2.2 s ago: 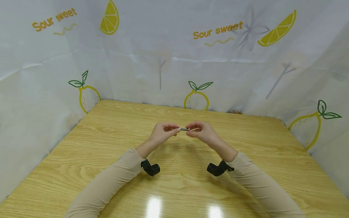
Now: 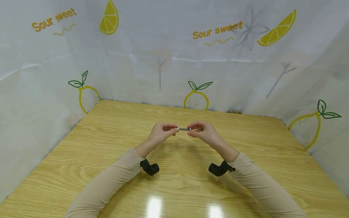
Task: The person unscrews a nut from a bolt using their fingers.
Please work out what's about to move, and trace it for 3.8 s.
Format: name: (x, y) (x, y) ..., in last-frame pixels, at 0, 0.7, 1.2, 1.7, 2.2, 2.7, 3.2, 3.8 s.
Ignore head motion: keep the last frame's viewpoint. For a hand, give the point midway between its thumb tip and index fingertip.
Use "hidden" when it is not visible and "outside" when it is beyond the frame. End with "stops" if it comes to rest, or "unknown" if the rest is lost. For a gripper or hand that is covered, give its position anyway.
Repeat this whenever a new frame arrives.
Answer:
silver metal bolt: (183, 129) (180, 129) (176, 131) (174, 134) (172, 136) (171, 138) stops
small silver hex nut: (190, 129) (195, 131) (200, 134) (204, 138) (207, 140) (206, 142) (204, 143) (201, 141)
left hand: (182, 128) (180, 129) (177, 131) (175, 134) (173, 136) (172, 137) (172, 138) (170, 141)
right hand: (192, 131) (197, 132) (203, 135) (208, 139) (210, 142) stops

